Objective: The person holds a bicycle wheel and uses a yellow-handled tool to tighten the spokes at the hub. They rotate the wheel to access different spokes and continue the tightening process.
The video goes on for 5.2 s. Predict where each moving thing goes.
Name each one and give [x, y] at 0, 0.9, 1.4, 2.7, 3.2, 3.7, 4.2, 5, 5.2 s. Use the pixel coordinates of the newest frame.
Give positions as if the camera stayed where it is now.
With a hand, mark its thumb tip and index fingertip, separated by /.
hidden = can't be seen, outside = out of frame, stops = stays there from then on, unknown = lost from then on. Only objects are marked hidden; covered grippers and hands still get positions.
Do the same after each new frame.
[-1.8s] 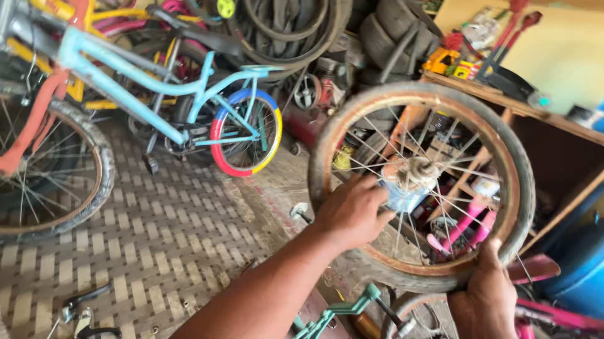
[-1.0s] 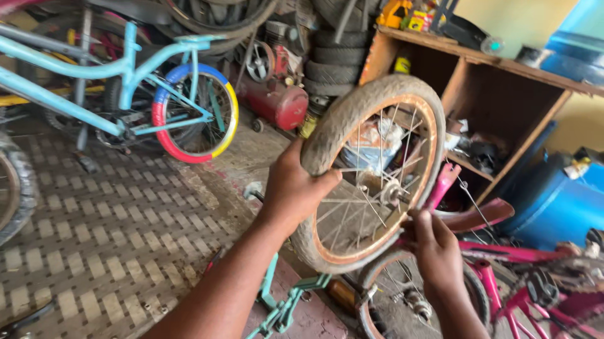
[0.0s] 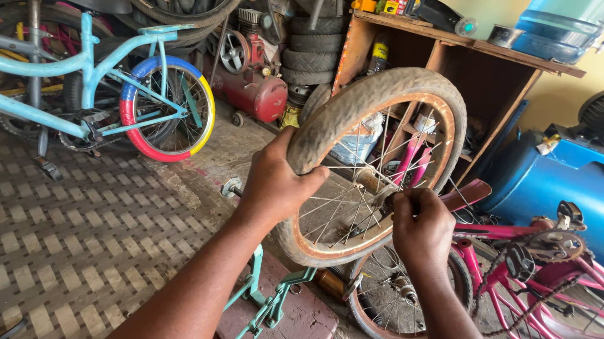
rusty spoked bicycle wheel with worn tyre: [372, 168] [360, 166] [359, 167] [364, 166] [371, 169] [371, 168] [365, 165] [362, 165] [357, 165]
left hand: [325, 169]/[309, 144] [317, 167]/[302, 140] [320, 167]/[305, 139] [322, 168]/[306, 139] [331, 169]/[315, 143] [333, 168]/[316, 136] [328, 163]/[312, 135] [323, 163]/[305, 137] [321, 162]/[306, 130]
right hand: [402, 196]/[404, 200] [385, 192]/[388, 191] [407, 188]/[408, 185] [393, 201]/[399, 200] [408, 204]/[401, 200] [400, 193]/[399, 194] [420, 187]/[420, 180] [420, 184]/[420, 188] [423, 185]/[424, 184]

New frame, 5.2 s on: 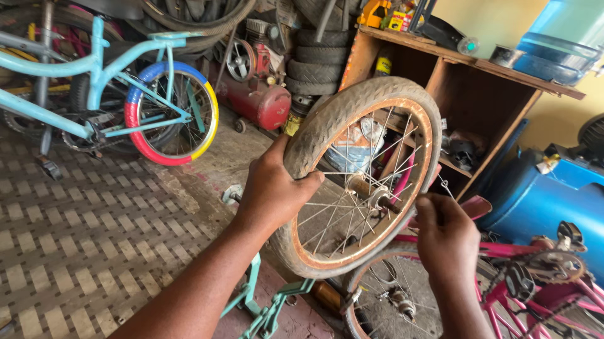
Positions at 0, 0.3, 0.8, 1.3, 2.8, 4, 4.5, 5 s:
rusty spoked bicycle wheel with worn tyre: [358, 177] [364, 179] [363, 179] [367, 180] [368, 178] [376, 195] [381, 189] [373, 188]
left hand: [322, 173]/[308, 141] [325, 176]/[309, 146] [325, 175]/[309, 149] [330, 178]/[317, 146] [329, 172]/[315, 146] [332, 217]/[325, 185] [330, 200]/[324, 185] [313, 185]/[312, 186]
right hand: [423, 199]/[424, 199] [384, 205]/[398, 212] [401, 203]/[405, 208] [393, 207]/[401, 201] [395, 213]/[401, 218] [429, 224]/[435, 174] [436, 209]/[443, 160] [418, 201]/[430, 155]

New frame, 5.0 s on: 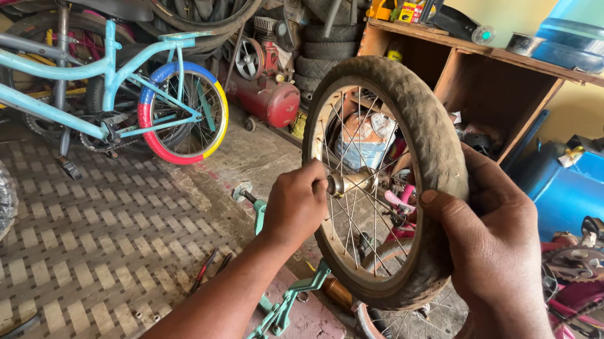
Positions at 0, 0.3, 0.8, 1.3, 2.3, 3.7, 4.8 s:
rusty spoked bicycle wheel with worn tyre: [385, 183] [385, 182] [382, 178] [382, 177] [365, 162] [325, 160] [350, 163]
left hand: [324, 181]/[323, 182] [317, 173]/[319, 180] [326, 183]/[322, 181] [324, 176]/[323, 185] [349, 222]/[343, 182] [330, 183]/[332, 193] [351, 195]/[352, 198]
right hand: [433, 195]/[445, 148] [433, 192]/[441, 144] [434, 180]/[448, 133] [435, 181]/[448, 135] [485, 172]/[496, 168] [403, 191]/[405, 191] [387, 199]/[392, 201]

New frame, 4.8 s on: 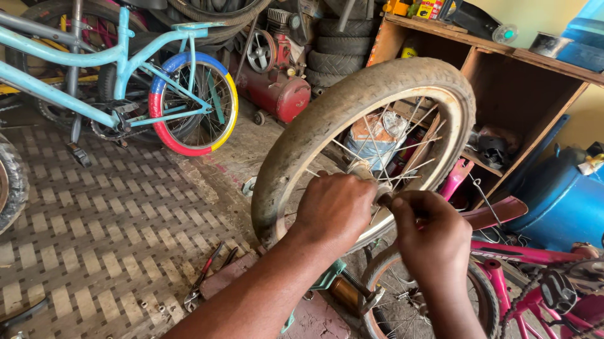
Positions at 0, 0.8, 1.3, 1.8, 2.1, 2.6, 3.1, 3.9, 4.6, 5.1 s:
rusty spoked bicycle wheel with worn tyre: [363, 162] [363, 165] [346, 161] [344, 152] [398, 154] [563, 264] outside outside [546, 222] [410, 168]
yellow-handled scissors: hidden hidden hidden hidden hidden outside hidden hidden hidden [600, 240]
left hand: [363, 194]/[364, 198] [363, 195]/[364, 200] [344, 186]/[345, 196] [353, 181]/[351, 174] [405, 204]/[396, 186] [549, 292]/[551, 298] outside outside [495, 262]/[492, 268] [385, 216]/[386, 207]
right hand: [400, 201]/[405, 203] [394, 201]/[399, 202] [410, 199]/[408, 199] [415, 225]/[419, 221] [532, 259]/[509, 258] outside outside outside outside [563, 230]/[568, 217]

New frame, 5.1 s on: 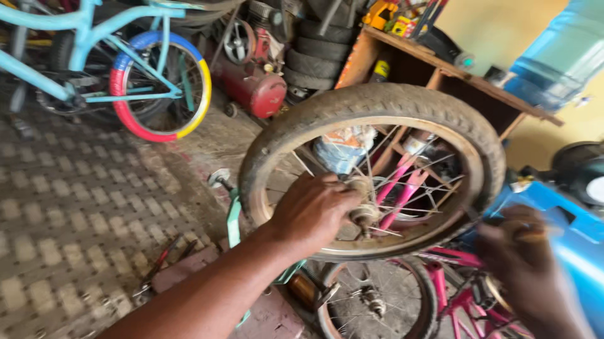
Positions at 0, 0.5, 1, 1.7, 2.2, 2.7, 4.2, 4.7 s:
rusty spoked bicycle wheel with worn tyre: [372, 172] [355, 178] [352, 168] [371, 171] [369, 167] [371, 175] [370, 170] [366, 169]
yellow-handled scissors: [519, 247] [418, 216] [414, 218] [408, 215] [409, 210] [397, 219] [401, 215] [400, 214]
left hand: [346, 216]/[347, 208] [322, 215]/[338, 204] [323, 198]/[331, 202] [327, 199]/[342, 209] [331, 197]/[339, 205] [345, 228]/[352, 203] [359, 261]/[357, 192] [363, 254]/[353, 193]
right hand: [493, 237]/[498, 227] [381, 221]/[394, 208] [381, 223]/[402, 208] [376, 220]/[393, 215] [378, 211]/[399, 195] [373, 224]/[391, 202] [374, 221]/[395, 204] [370, 225]/[390, 211]

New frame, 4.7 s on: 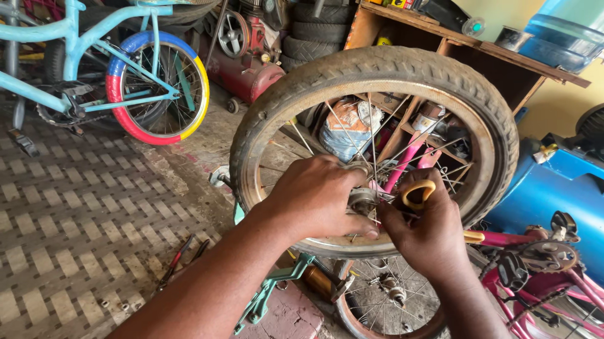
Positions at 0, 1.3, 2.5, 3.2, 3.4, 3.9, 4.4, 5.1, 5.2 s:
yellow-handled scissors: [414, 198] [411, 193] [417, 187] [418, 188] [415, 189] [415, 188] [419, 184] [412, 185] [429, 179]
left hand: [377, 243]/[362, 180] [377, 237]/[350, 180] [378, 244]/[349, 185] [381, 247]/[350, 187] [377, 242]/[355, 172] [374, 238]/[349, 181] [374, 239]/[348, 182] [373, 238]/[349, 188] [375, 236]/[352, 183]
right hand: [383, 212]/[404, 195] [376, 202]/[394, 187] [389, 202]/[408, 178] [389, 200]/[414, 176] [384, 201]/[408, 181] [375, 203]/[400, 186] [382, 201]/[411, 180] [380, 204]/[401, 186] [387, 196]/[412, 178]

